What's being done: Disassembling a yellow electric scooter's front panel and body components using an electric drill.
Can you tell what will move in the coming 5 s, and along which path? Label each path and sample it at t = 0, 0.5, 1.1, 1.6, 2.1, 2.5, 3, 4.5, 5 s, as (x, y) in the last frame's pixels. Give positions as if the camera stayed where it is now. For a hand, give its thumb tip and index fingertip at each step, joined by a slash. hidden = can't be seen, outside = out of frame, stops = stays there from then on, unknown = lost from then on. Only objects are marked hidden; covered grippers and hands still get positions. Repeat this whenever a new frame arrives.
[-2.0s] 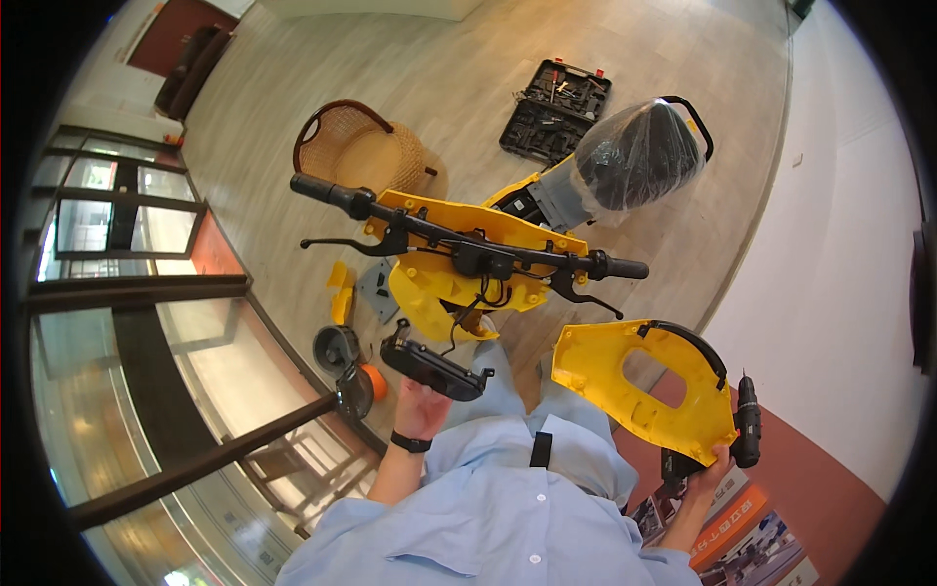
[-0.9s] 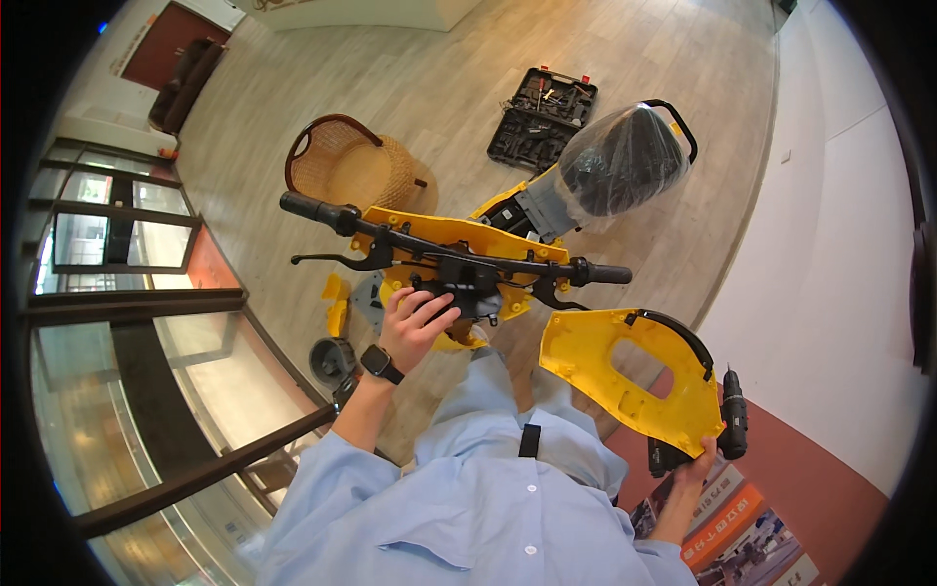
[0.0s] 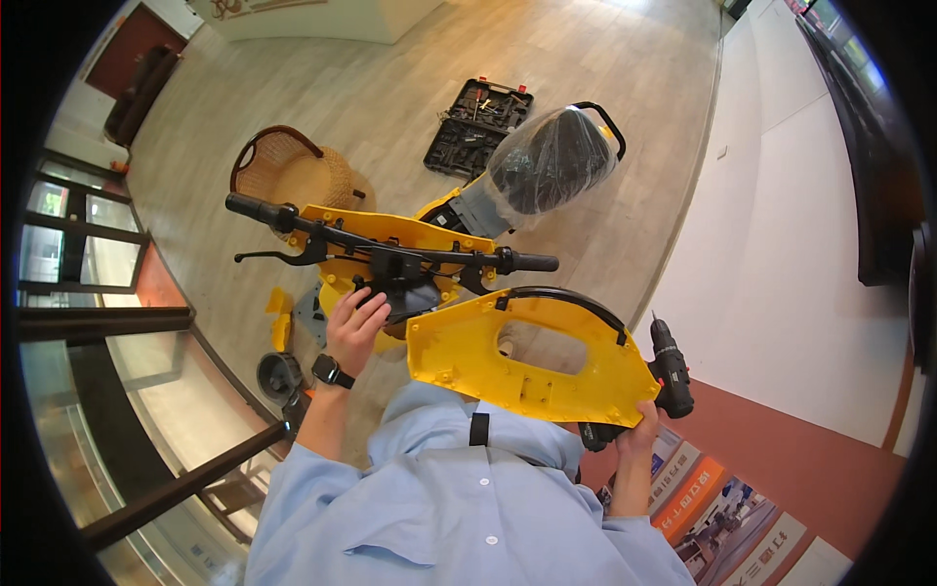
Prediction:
yellow plastic cover panel: (533, 363) (521, 368) (512, 372) (441, 397) (318, 470) (354, 489) (421, 467) (528, 404) (536, 400)
black cordless drill: (669, 378) (662, 381) (657, 387) (627, 375) (501, 422) (423, 423) (491, 409) (572, 421) (586, 419)
curved black trim strip: (568, 297) (556, 301) (546, 301) (456, 313) (288, 413) (360, 461) (456, 428) (555, 400) (564, 405)
left hand: (380, 318)/(384, 306) (384, 315)/(385, 294) (382, 319)/(379, 296) (397, 463)/(411, 392) (278, 491)/(292, 462) (312, 483)/(338, 462) (384, 471)/(416, 459) (537, 311)/(534, 308) (548, 294)/(544, 289)
right hand: (639, 401)/(638, 376) (629, 405)/(628, 378) (623, 410)/(626, 376) (582, 417)/(593, 366) (480, 451)/(486, 416) (414, 444)/(412, 446) (477, 431)/(476, 424) (555, 437)/(560, 428) (570, 432)/(576, 424)

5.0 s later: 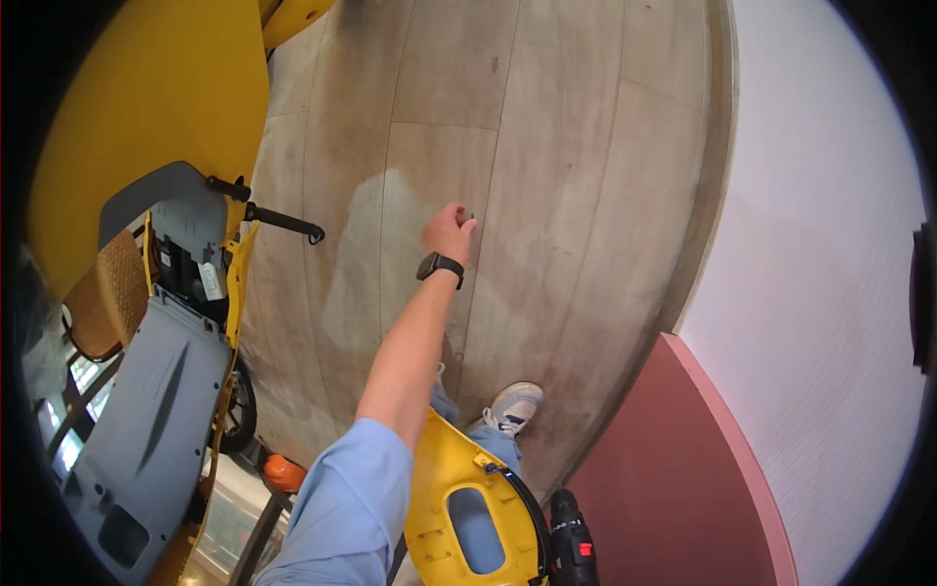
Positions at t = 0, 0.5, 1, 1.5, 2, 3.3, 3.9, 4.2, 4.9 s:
yellow plastic cover panel: (466, 520) (477, 519) (491, 534) (482, 550) outside (154, 498) (166, 475) (193, 493) (194, 497)
black cordless drill: (572, 545) (586, 550) (594, 554) outside outside (127, 515) (132, 478) (158, 496) (151, 499)
curved black trim strip: (533, 510) (550, 511) (558, 521) (534, 553) outside (136, 490) (151, 469) (179, 484) (174, 487)
left hand: (473, 220)/(462, 213) (403, 312)/(400, 312) (354, 544)/(354, 539) (347, 552)/(353, 549) (337, 558)/(337, 553) (296, 549)/(298, 546) (332, 556)/(335, 551) (359, 541)/(359, 538) (335, 542)/(340, 542)
right hand: outside/(544, 569) outside/(555, 561) outside/(574, 551) outside/(560, 575) outside (150, 535)/(147, 514) (148, 502)/(153, 485) (170, 515)/(173, 496) (175, 532)/(179, 511)

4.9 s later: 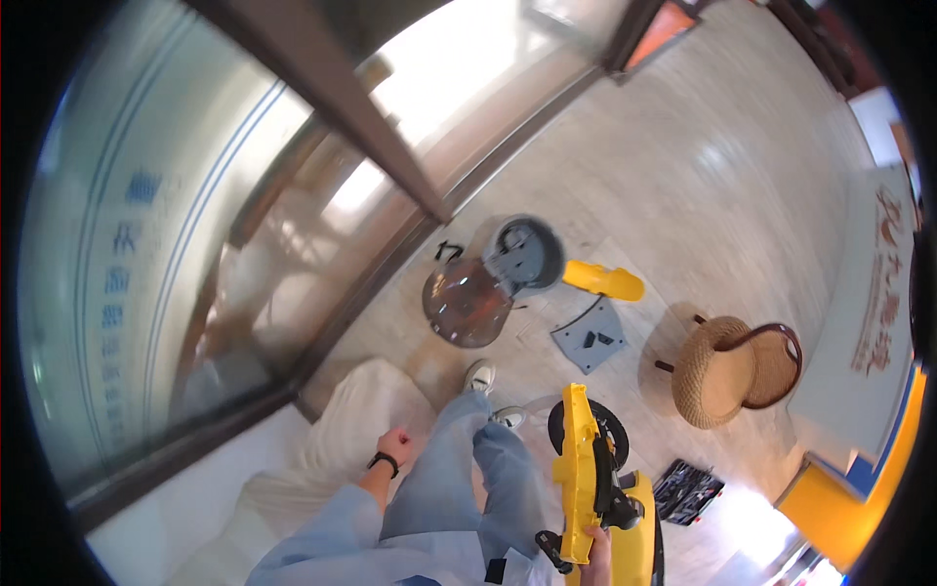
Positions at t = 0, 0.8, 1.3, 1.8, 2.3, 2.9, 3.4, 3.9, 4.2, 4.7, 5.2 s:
yellow plastic cover panel: (577, 472) (686, 466) (733, 488) (734, 503) (726, 514) (707, 507) (682, 481) (684, 490) (685, 491) (720, 520) (727, 512)
black cordless drill: (621, 508) (669, 523) (688, 536) (692, 540) (686, 541) (679, 533) (658, 504) (654, 512) (656, 517) (683, 536) (653, 531)
curved black trim strip: (603, 472) (692, 487) (719, 513) (711, 527) (701, 536) (685, 526) (661, 496) (660, 506) (658, 515) (698, 544) (706, 536)
left hand: (410, 441)/(406, 441) (540, 317)/(530, 316) (685, 347)/(685, 343) (738, 376)/(736, 372) (735, 433)/(732, 431) (726, 475)/(727, 473) (689, 452)/(688, 448) (679, 440)/(677, 439) (691, 500)/(682, 502) (706, 535)/(696, 543) (708, 532)/(704, 536)
right hand: (585, 529)/(586, 511) (650, 520)/(657, 506) (697, 521)/(698, 512) (720, 518)/(710, 514) (714, 522)/(703, 518) (706, 516)/(694, 514) (684, 493)/(665, 490) (682, 498)/(660, 501) (681, 493)/(661, 506) (702, 511)/(688, 528) (668, 513)/(657, 521)

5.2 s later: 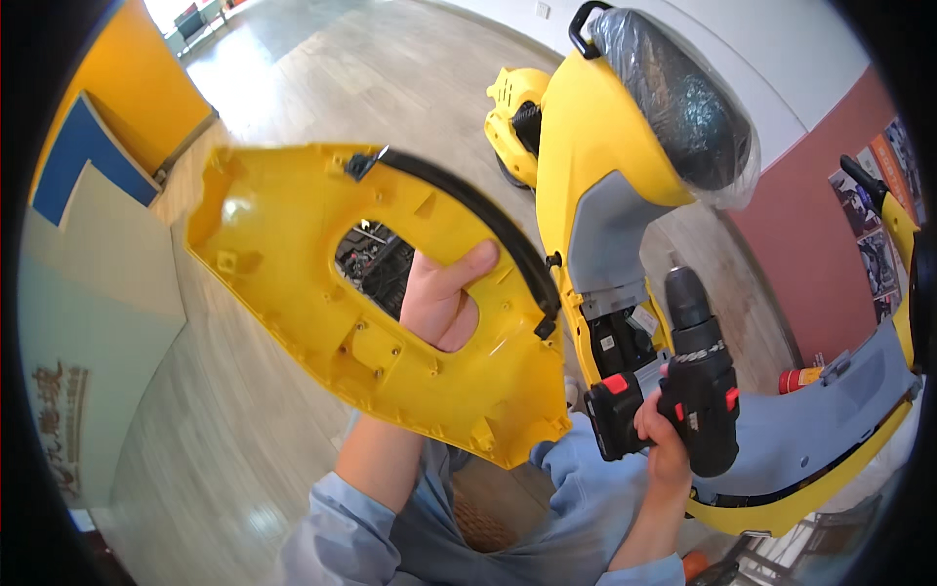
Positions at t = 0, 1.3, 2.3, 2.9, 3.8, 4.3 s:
yellow plastic cover panel: (381, 300) (321, 267) (376, 247) (341, 262) (352, 259) (366, 259)
black cordless drill: (697, 378) (619, 418) (611, 401) (525, 344) (514, 324) (512, 329)
curved black trim strip: (483, 212) (483, 198) (504, 218) (407, 226) (409, 232) (416, 241)
left hand: (484, 243)/(488, 213) (480, 248)/(475, 204) (468, 225)/(479, 203) (384, 230)/(397, 220) (386, 233)/(397, 228) (393, 238)/(403, 237)
right hand: (643, 413)/(656, 374) (594, 465)/(608, 425) (593, 444)/(594, 414) (527, 390)/(509, 371) (521, 369)/(505, 359) (515, 370)/(506, 362)

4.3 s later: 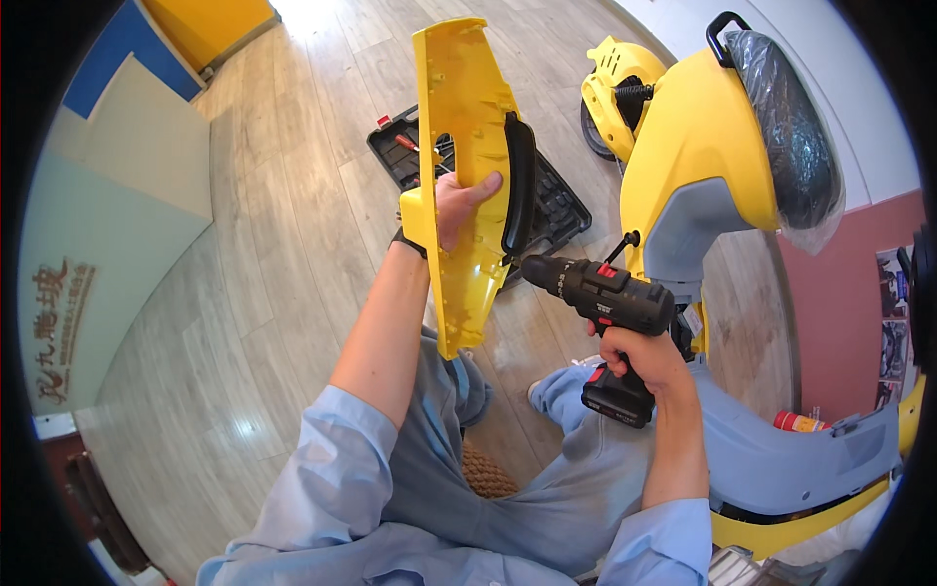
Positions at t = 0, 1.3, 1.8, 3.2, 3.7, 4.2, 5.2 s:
black cordless drill: (611, 300) (617, 303) (616, 302) (619, 305) (619, 304) (634, 299) (668, 287)
curved black trim strip: (520, 183) (522, 177) (522, 180) (525, 178) (525, 178) (525, 177) (546, 205)
left hand: (498, 174)/(503, 174) (503, 173)/(507, 169) (503, 174)/(507, 170) (506, 173)/(511, 171) (504, 171)/(510, 168) (505, 171)/(510, 169) (522, 194)/(535, 190)

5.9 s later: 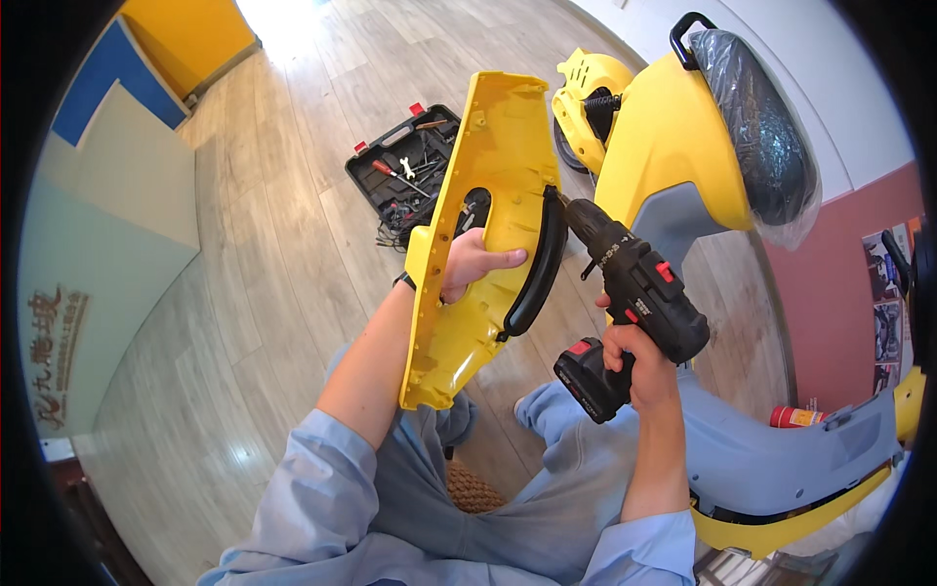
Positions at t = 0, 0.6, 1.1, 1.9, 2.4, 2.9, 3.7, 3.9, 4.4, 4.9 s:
yellow plastic cover panel: (476, 242) (488, 252) (488, 258) (487, 264) (488, 264) (482, 261) (442, 240) (433, 234) (340, 245) (331, 232)
black cordless drill: (641, 289) (645, 292) (662, 293) (659, 295) (657, 293) (655, 291) (660, 283) (658, 279) (657, 278) (654, 271)
curved black trim strip: (543, 267) (534, 275) (540, 285) (542, 289) (543, 288) (540, 285) (534, 196) (532, 205) (525, 228) (525, 228)
left hand: (528, 257)/(529, 243) (521, 268)/(518, 249) (525, 284)/(528, 258) (521, 284)/(522, 260) (521, 284)/(524, 263) (520, 282)/(524, 261) (508, 236)/(518, 232) (497, 225)/(508, 224) (382, 178)/(413, 171) (359, 217)/(369, 223)
right hand: (615, 330)/(602, 301) (627, 334)/(614, 309) (652, 341)/(634, 319) (651, 344)/(638, 325) (648, 345)/(634, 324) (646, 343)/(631, 318) (650, 329)/(628, 306) (646, 325)/(625, 304) (629, 306)/(621, 287) (622, 294)/(622, 284)

